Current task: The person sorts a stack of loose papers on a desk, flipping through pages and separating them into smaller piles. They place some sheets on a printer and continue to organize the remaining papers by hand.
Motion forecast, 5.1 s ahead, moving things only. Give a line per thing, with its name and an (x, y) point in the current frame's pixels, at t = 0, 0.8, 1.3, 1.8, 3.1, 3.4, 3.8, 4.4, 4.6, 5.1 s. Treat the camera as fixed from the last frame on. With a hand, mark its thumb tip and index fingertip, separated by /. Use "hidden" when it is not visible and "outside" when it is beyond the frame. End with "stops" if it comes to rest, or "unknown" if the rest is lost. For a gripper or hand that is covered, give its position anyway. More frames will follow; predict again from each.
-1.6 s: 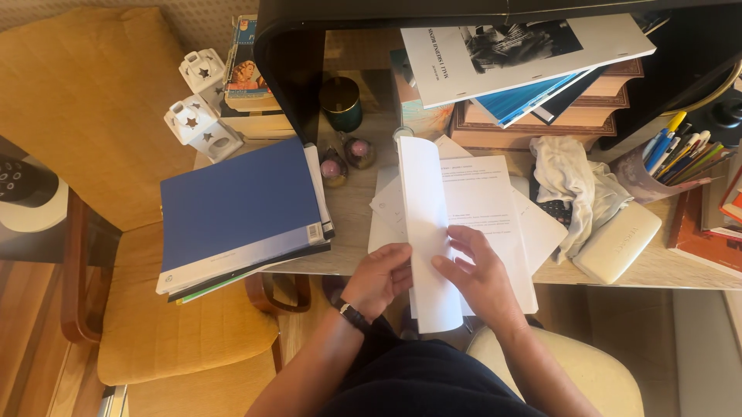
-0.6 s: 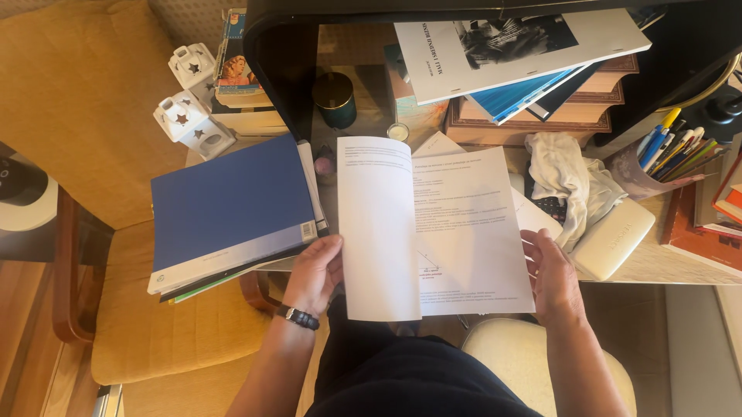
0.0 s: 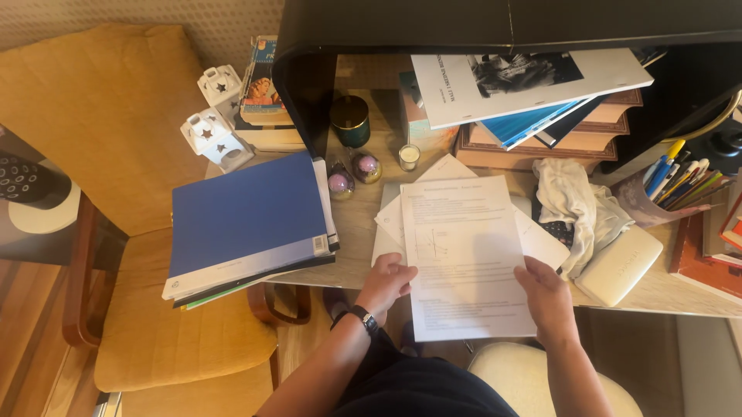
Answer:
printed document with a graph: (466, 257) (459, 268) (436, 260) (440, 215) (481, 199) outside outside outside outside outside
left hand: (417, 267)/(398, 257) (409, 244)/(416, 245) (399, 273)/(413, 257) (377, 229)/(366, 201) (325, 167)/(345, 166) outside outside outside (336, 2)/outside (326, 3)/outside
right hand: (510, 266)/(518, 256) (512, 269)/(518, 262) (492, 295)/(487, 264) (541, 270)/(555, 252) (530, 233)/(537, 213) (547, 84)/(518, 129) outside outside outside (483, 5)/outside

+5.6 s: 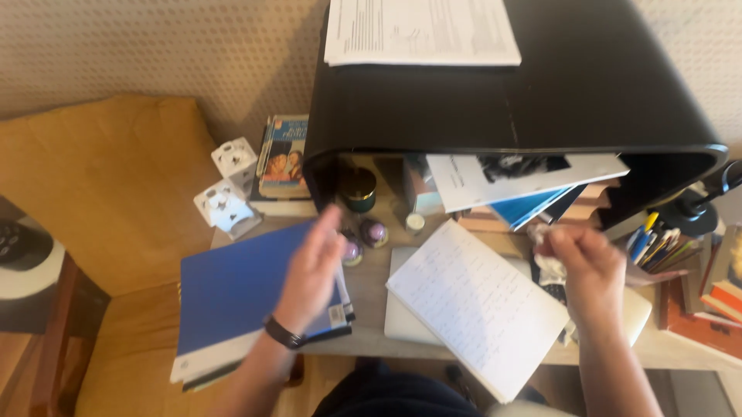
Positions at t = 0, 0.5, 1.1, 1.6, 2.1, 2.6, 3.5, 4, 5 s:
handwritten sheet of text: (479, 308) (479, 308) (465, 312) (467, 313) (461, 307) (434, 311) (559, 220) (630, 99) (604, 80)
left hand: (338, 239)/(332, 208) (438, 358)/(433, 346) (430, 362)/(435, 348) (430, 365)/(420, 353) (428, 366)/(426, 360) (420, 388)/(413, 366) (440, 260)/(432, 225) (454, 116)/(448, 101) (454, 142)/(462, 121)
right hand: (554, 234)/(548, 236) (538, 325)/(562, 303) (540, 352)/(544, 336) (538, 360)/(545, 347) (521, 362)/(528, 350) (517, 355)/(516, 346) (684, 279)/(682, 266) (737, 146)/(730, 130) (704, 90)/(734, 91)

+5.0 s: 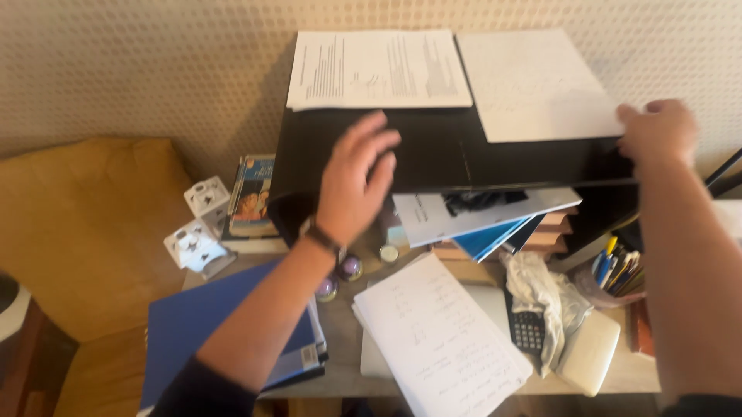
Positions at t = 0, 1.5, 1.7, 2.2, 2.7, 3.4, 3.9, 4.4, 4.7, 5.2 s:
handwritten sheet of formulas: (441, 342) (441, 331) (439, 333) (433, 332) (474, 367) (530, 287) (565, 137) (544, 86) (533, 86) (523, 117)
left hand: (390, 157)/(396, 137) (373, 305)/(358, 283) (370, 307)/(358, 287) (370, 316)/(360, 285) (423, 315)/(425, 275) (444, 267)/(448, 270) (489, 151)/(483, 137) (464, 232)/(474, 228) (390, 310)/(398, 310) (355, 319)/(355, 296)
right hand: (623, 107)/(650, 109) (490, 372)/(515, 351) (490, 373)/(510, 356) (493, 364)/(512, 351) (536, 340)/(544, 350) outside/(552, 388) (661, 218)/(694, 190) (617, 135)/(631, 117) (609, 131)/(622, 110) (633, 116)/(663, 105)

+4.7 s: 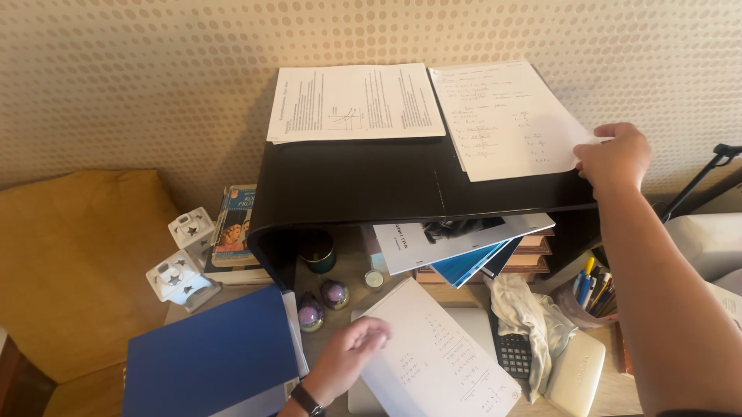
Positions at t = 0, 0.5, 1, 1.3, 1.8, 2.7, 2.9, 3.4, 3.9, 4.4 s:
handwritten sheet of formulas: (510, 120) (503, 150) (503, 150) hidden hidden hidden hidden hidden hidden hidden
multi-page packet of handwritten notes: (438, 357) (438, 357) (428, 355) (428, 351) (429, 348) (442, 370) (454, 384) (434, 358) (419, 349) (416, 341)
left hand: (383, 337)/(391, 336) (349, 345)/(348, 321) (351, 328)/(353, 316) (360, 328)/(350, 315) (355, 341)/(353, 321) (382, 338)/(376, 325) (399, 350)/(393, 323) (393, 332)/(386, 317) (419, 368)/(404, 350) (417, 364)/(411, 357)
right hand: (586, 155)/(597, 135) (607, 142)/(634, 131) outside/(503, 406) outside/(481, 400) (473, 405)/(501, 392) (499, 336)/(498, 307) (475, 317)/(474, 291) (486, 386)/(515, 368) (445, 406)/(445, 377) (410, 392)/(425, 368)

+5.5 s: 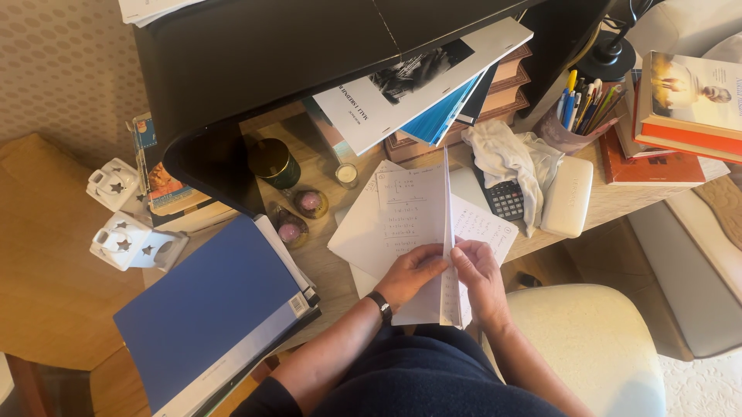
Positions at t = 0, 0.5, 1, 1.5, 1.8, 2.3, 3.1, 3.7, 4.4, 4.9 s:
multi-page packet of handwritten notes: (427, 232) (434, 238) (446, 234) (434, 227) (433, 226) (433, 243) (443, 243) (433, 234) (487, 280) (447, 280)
left hand: (452, 258)/(451, 248) (358, 244)/(359, 236) (405, 256)/(425, 237) (466, 247)/(451, 239) (456, 246)/(451, 243) (349, 243)/(340, 245) (476, 289)/(472, 276) (467, 312)/(474, 299) (394, 255)/(402, 254) (399, 243)/(400, 229)
right hand: (454, 243)/(457, 246) (506, 258)/(511, 251) (483, 257)/(490, 242) (458, 259)/(461, 242) (468, 259)/(464, 252) (532, 262)/(535, 267) (494, 249)/(485, 269) (462, 253)/(473, 257) (520, 264)/(511, 260) (497, 253)/(491, 236)

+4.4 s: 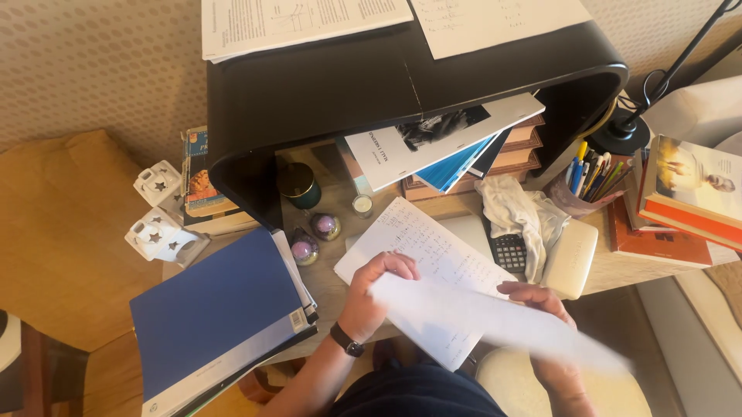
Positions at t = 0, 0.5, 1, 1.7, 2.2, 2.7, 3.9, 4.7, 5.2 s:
multi-page packet of handwritten notes: (487, 319) (448, 314) (500, 90) (473, 1) outside (448, 46) (448, 46) (448, 46) hidden
thin stack of densely handwritten pages: (429, 257) (429, 257) (429, 257) (429, 257) (429, 257) (429, 257) (415, 267) stops
left hand: (400, 281)/(408, 280) (406, 270)/(409, 257) (418, 90)/(419, 102) (468, 60)/(442, 50) (446, 48)/(439, 53) (373, 231)/(378, 211) (380, 321)/(373, 315) (392, 301)/(378, 275) (398, 310)/(388, 285)
right hand: (522, 308)/(514, 304) (500, 294)/(496, 277) (577, 162)/(601, 127) (550, 5)/outside (548, 26)/outside (528, 215)/(534, 197) (502, 260)/(506, 243) (482, 278)/(495, 258) (473, 305)/(487, 290)

